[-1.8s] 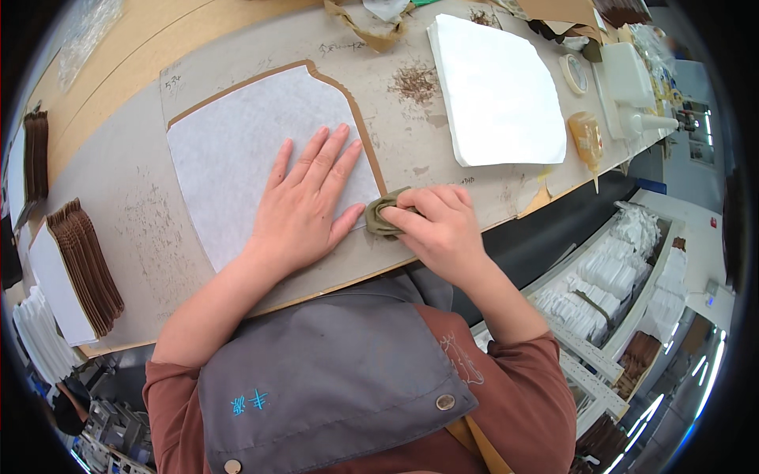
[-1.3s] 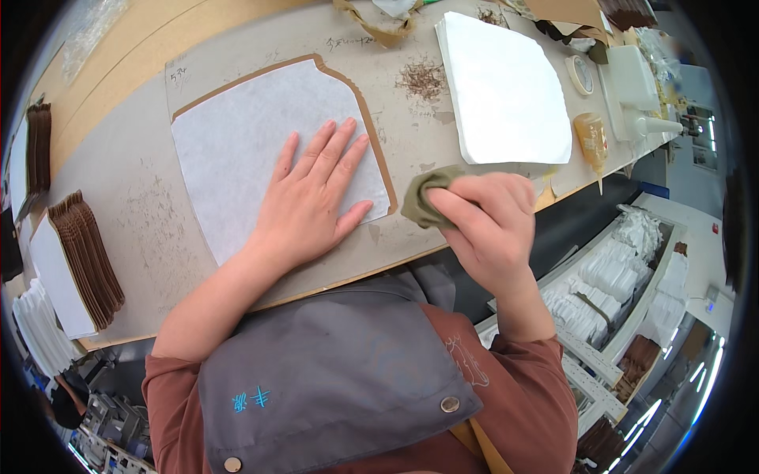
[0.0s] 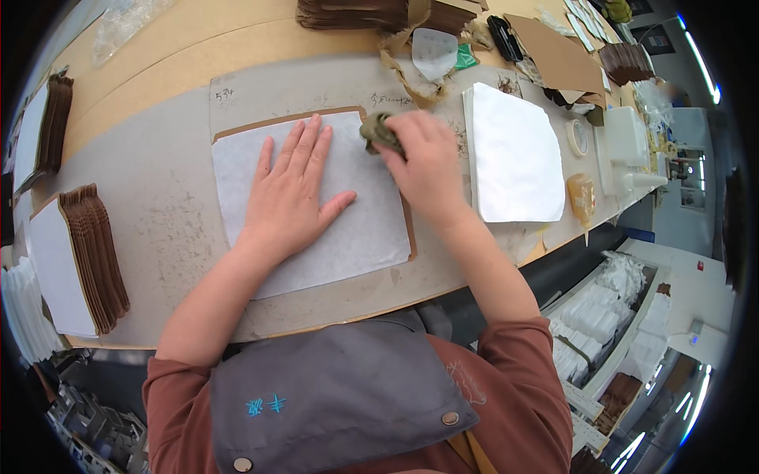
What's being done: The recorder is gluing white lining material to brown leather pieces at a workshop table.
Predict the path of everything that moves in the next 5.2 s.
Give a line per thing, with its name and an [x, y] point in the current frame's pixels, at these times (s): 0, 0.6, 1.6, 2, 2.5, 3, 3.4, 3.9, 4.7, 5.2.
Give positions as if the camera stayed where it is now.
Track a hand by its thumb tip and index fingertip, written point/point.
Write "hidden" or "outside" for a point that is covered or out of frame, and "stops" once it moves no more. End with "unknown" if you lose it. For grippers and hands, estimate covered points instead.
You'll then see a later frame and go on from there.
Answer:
olive green cloth rag: [379, 133] [440, 55] [490, 64] stops
brown leather piece with white lining: [315, 199] [315, 199] [315, 199] [315, 199] [315, 199] [310, 198] [304, 199] [262, 262] [120, 334] [59, 278]
right hand: [382, 146]/[389, 126] [439, 54]/[432, 47] [336, 167]/[330, 100] [331, 274]/[314, 196] [390, 265]/[412, 204] [395, 258]/[410, 212] [414, 178]/[426, 130] [382, 199]/[377, 151] [152, 267]/[139, 254] [73, 234]/[73, 219]

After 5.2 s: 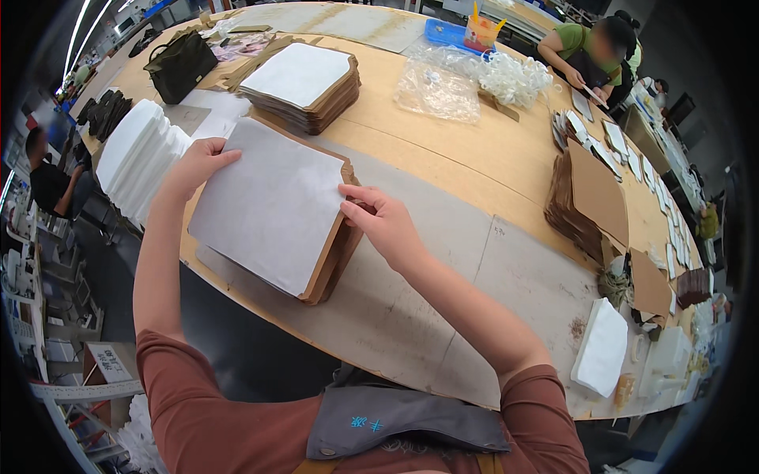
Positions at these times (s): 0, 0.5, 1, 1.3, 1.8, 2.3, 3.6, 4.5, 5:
plain brown leather piece: [599, 190] [599, 190] [599, 193] [600, 189] [602, 194] [604, 196] [524, 323] [504, 328] [505, 328]
squeeze bottle of amber glue: [624, 390] [624, 390] [624, 390] [624, 390] [624, 390] [624, 390] [624, 390] [625, 389] [582, 342]
left hand: [237, 154]/[237, 157] [230, 161]/[228, 145] [323, 253]/[340, 242] [436, 331]/[451, 330] [445, 337]/[454, 333] [450, 337]/[457, 332] [457, 333]/[474, 331] [432, 342]/[450, 340] [444, 309]/[466, 305]
right hand: [344, 206]/[339, 193] [357, 208]/[358, 183] [579, 214]/[588, 204] [590, 207]/[592, 204] [590, 209]/[595, 210] [593, 207]/[596, 212] [620, 394]/[637, 394] [619, 397]/[628, 368] [588, 348]/[574, 326]

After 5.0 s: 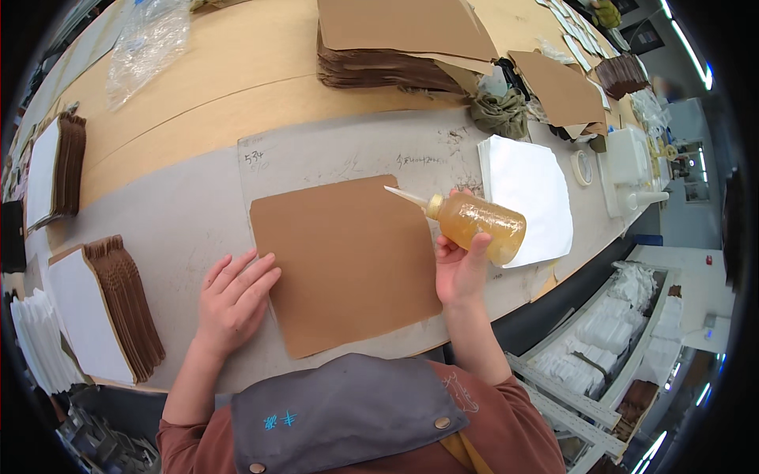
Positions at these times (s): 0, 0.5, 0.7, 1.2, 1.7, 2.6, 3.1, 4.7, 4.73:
squeeze bottle of amber glue: [478, 226] [476, 235] [471, 235] [469, 237] [435, 239] [335, 270] [376, 271] [355, 205] [355, 202]
left hand: [258, 289]/[273, 272] [263, 280]/[274, 263] [264, 280]/[275, 265] [262, 281]/[272, 266] [263, 279]/[272, 266] [269, 283]/[275, 267] [264, 280]/[273, 268] [217, 251]/[226, 239] [217, 251]/[226, 239]
right hand: [491, 236]/[464, 194] [466, 244]/[469, 201] [460, 242]/[465, 200] [456, 248]/[466, 200] [410, 253]/[428, 195] [295, 299]/[305, 215] [376, 267]/[363, 220] [321, 239]/[327, 164] [322, 238]/[329, 162]

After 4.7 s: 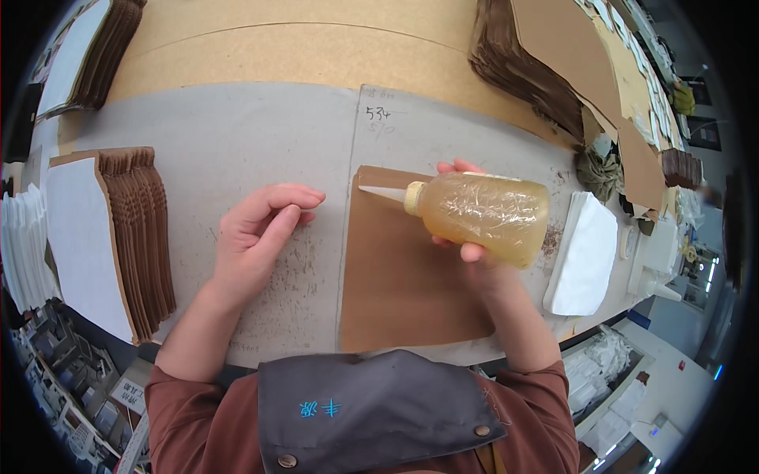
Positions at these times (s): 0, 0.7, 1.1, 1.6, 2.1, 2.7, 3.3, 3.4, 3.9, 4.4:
squeeze bottle of amber glue: [479, 214] [472, 231] [463, 268] [440, 320] [554, 271] [603, 241] [580, 227] [579, 230] [583, 247] [584, 260]
left hand: [291, 209]/[311, 200] [292, 207]/[315, 198] [290, 201]/[315, 190] [294, 190]/[316, 181] [264, 208]/[288, 198] [229, 316]/[230, 296] [233, 321]/[234, 300] unknown
right hand: [467, 255]/[458, 156] [454, 278]/[442, 175] [448, 332]/[431, 222] [433, 380]/[404, 285] [574, 310]/[529, 225] [618, 267]/[583, 202] [574, 260]/[569, 182] [573, 263]/[565, 185] [567, 290]/[572, 205] [570, 306]/[572, 224]

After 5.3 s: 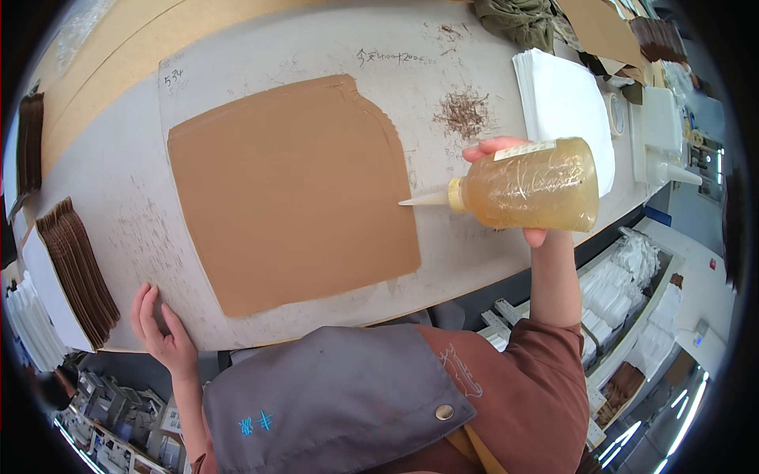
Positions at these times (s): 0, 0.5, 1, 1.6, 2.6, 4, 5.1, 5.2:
squeeze bottle of amber glue: [528, 186] [526, 229] [527, 277] [495, 328] [362, 379] [410, 383] [508, 126] [511, 127]
left hand: [161, 307]/[151, 289] [159, 305]/[149, 285] [158, 301]/[149, 283] [163, 297]/[157, 280] [177, 301]/[171, 287] [174, 299]/[169, 286] [164, 305]/[159, 291] [164, 305]/[159, 291]
right hand: [524, 272]/[495, 145] [526, 302]/[494, 185] [512, 342]/[497, 235] [472, 356]/[494, 258] [343, 388]/[355, 296] [375, 383]/[406, 314] [508, 159]/[484, 65] [505, 160]/[482, 65]

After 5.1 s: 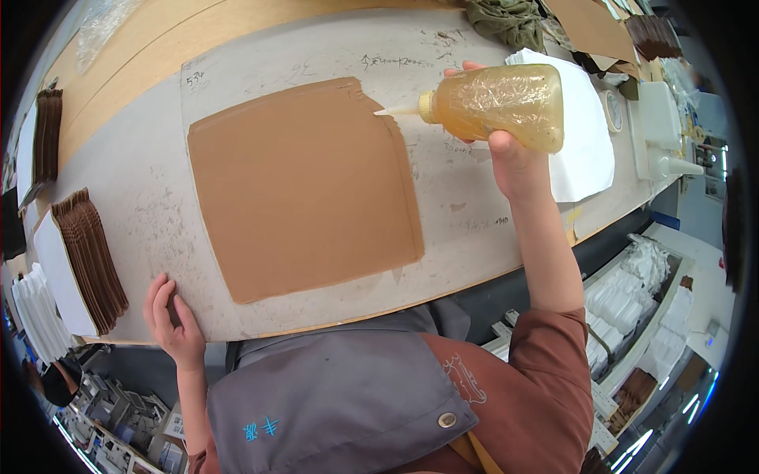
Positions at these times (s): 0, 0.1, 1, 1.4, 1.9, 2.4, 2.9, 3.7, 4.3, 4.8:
squeeze bottle of amber glue: [496, 107] [498, 107] [523, 210] [553, 210] [623, 190] [626, 184] stops
white lining sheet: [576, 130] [576, 130] [576, 130] [576, 130] [576, 130] [576, 130] [576, 130] [569, 131] [585, 131] [563, 110]
left hand: [173, 298]/[169, 283] [173, 298]/[169, 283] [171, 295]/[166, 280] [174, 293]/[170, 279] [164, 291]/[159, 276] [160, 291]/[156, 278] [173, 294]/[169, 282] [179, 272]/[174, 255] [538, 149]/[557, 142] [530, 82]/[521, 74]
right hand: [501, 141]/[479, 64] [498, 143]/[477, 65] [526, 271]/[493, 164] [585, 240]/[531, 161] [616, 173]/[640, 171] [578, 188]/[601, 162] [548, 190]/[558, 163] [542, 176]/[550, 172] [546, 181]/[566, 148] [601, 152]/[601, 139]

